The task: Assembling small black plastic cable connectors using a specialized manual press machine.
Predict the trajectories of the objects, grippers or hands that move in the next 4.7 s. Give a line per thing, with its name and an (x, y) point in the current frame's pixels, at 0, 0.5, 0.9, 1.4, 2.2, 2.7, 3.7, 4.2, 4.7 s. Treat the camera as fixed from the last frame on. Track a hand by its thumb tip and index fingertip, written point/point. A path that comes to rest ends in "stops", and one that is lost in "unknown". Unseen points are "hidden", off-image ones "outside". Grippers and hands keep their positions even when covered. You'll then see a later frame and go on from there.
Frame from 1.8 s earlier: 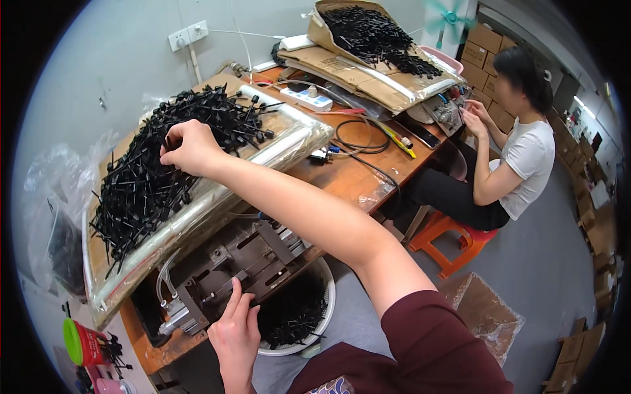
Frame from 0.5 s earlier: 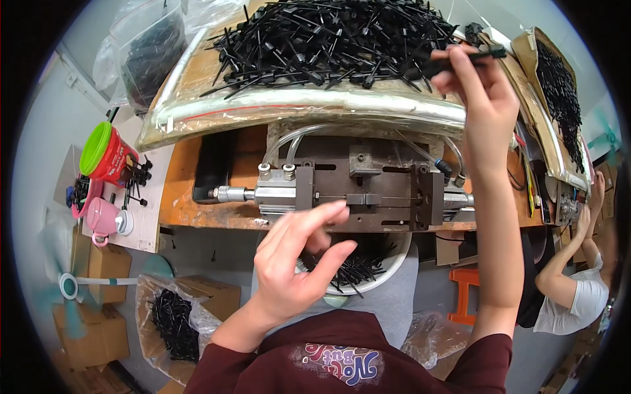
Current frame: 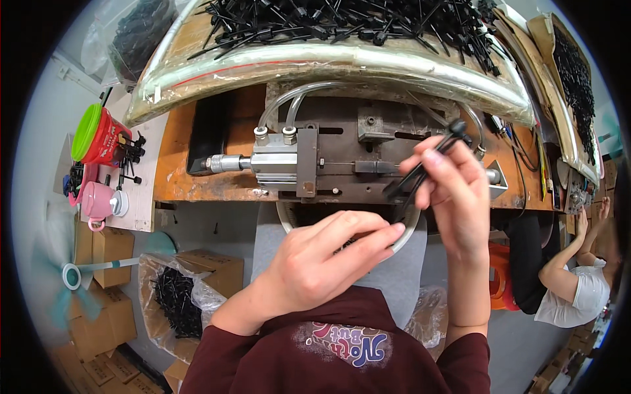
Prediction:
bunch of black plastic connectors: (426, 164) (466, 173) (460, 195) (434, 203) (485, 207) (459, 215) (419, 189) (441, 206) (462, 222)
black plastic connector stem: hidden hidden hidden (409, 222) (370, 165) (376, 162) hidden hidden hidden
left hand: (380, 253)/(395, 231) (374, 221)/(376, 205) (368, 220)/(372, 201) (380, 250)/(397, 232) (375, 223)/(374, 207) (375, 217)/(376, 202) (376, 254)/(375, 218) (371, 217)/(373, 200) (371, 217)/(374, 199)
right hand: (431, 155)/(420, 145) (475, 172)/(471, 158) (480, 184)/(469, 175) (435, 201)/(425, 196) (475, 207)/(481, 190) (440, 207)/(449, 193) (405, 228)/(411, 195) (450, 238)/(475, 205) (443, 224)/(477, 215)

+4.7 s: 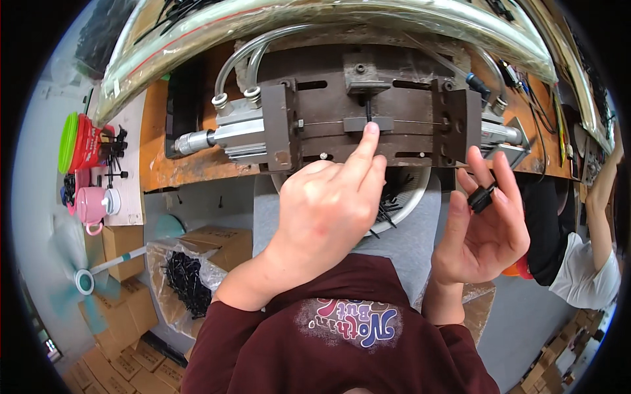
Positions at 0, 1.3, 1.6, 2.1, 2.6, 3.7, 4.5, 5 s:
bunch of black plastic connectors: (483, 195) (374, 119) (370, 139) hidden hidden hidden hidden hidden
bunch of black plastic connectors: hidden hidden hidden hidden hidden outside outside (432, 171)
left hand: (370, 184)/(372, 162) (353, 258)/(357, 246) (344, 219)/(346, 190) (288, 179)/(273, 159) (291, 197)/(271, 172) (337, 242)/(337, 218) (368, 250)/(381, 235) (373, 222)/(381, 191)
right hand: (459, 195)/(502, 187) (386, 175)/(382, 163) (384, 193)/(385, 169) (359, 219)/(361, 179) (359, 191)/(361, 155) outside outside (410, 170)/(405, 172)

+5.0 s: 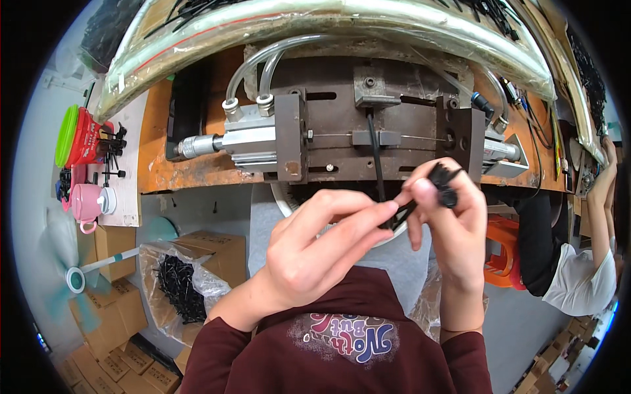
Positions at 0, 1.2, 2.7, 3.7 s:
bunch of black plastic connectors: (437, 187) (457, 213) (470, 236) (389, 170)
left hand: (378, 235)/(389, 205) (400, 274)/(419, 239) (374, 213)/(380, 188) (362, 263)/(361, 235)
right hand: (416, 186)/(411, 187) (456, 203)/(441, 201) (416, 237)/(493, 192) (387, 206)/(397, 192)

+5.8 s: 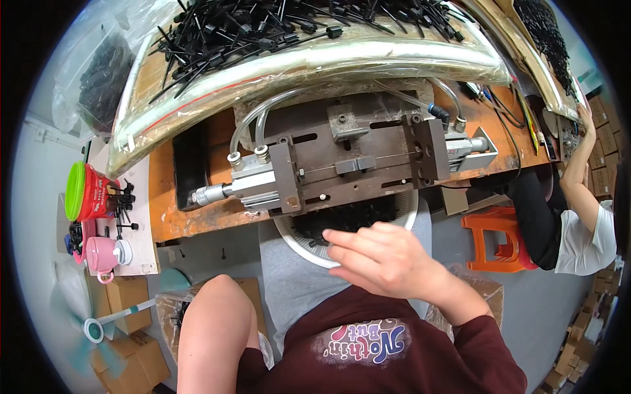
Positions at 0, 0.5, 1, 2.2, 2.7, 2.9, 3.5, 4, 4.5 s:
black plastic connector stem: hidden hidden hidden (367, 184) (363, 167) (355, 166) (375, 166) (398, 214) (397, 225)
right hand: (342, 269)/(341, 250) (348, 15)/(347, 10) (359, 8)/(362, 6) unknown

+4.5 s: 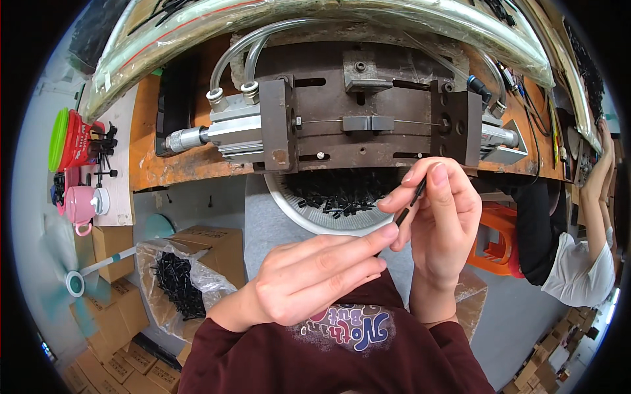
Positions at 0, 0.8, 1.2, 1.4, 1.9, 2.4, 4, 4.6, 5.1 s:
black plastic connector stem: (408, 209) (410, 208) (407, 210) (406, 215) (403, 213) (384, 159) (368, 117) hidden hidden
left hand: (366, 274)/(376, 258) (371, 273)/(379, 255) (369, 273)/(378, 255) (368, 274)/(378, 256) (366, 274)/(378, 252) (366, 231)/(371, 209) (365, 191)/(367, 174) outside unknown
right hand: (442, 168)/(407, 177) (445, 174)/(408, 183) (440, 178)/(407, 187) (433, 184)/(403, 190) (423, 186)/(397, 192) (400, 198)/(395, 181) unknown

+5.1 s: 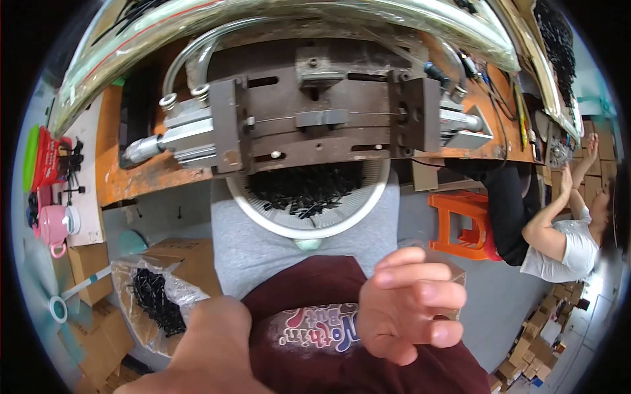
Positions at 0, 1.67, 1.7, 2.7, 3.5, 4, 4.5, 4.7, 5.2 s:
bunch of black plastic connectors: hidden hidden hidden hidden outside outside (415, 56) (395, 101) (437, 122)
black plastic connector stem: hidden hidden hidden hidden hidden hidden hidden (373, 148) (325, 131)
right hand: (400, 374)/(436, 336) outside (371, 391)/(414, 392) outside outside outside (439, 66)/(430, 41) (412, 115)/(408, 98) (437, 141)/(453, 122)

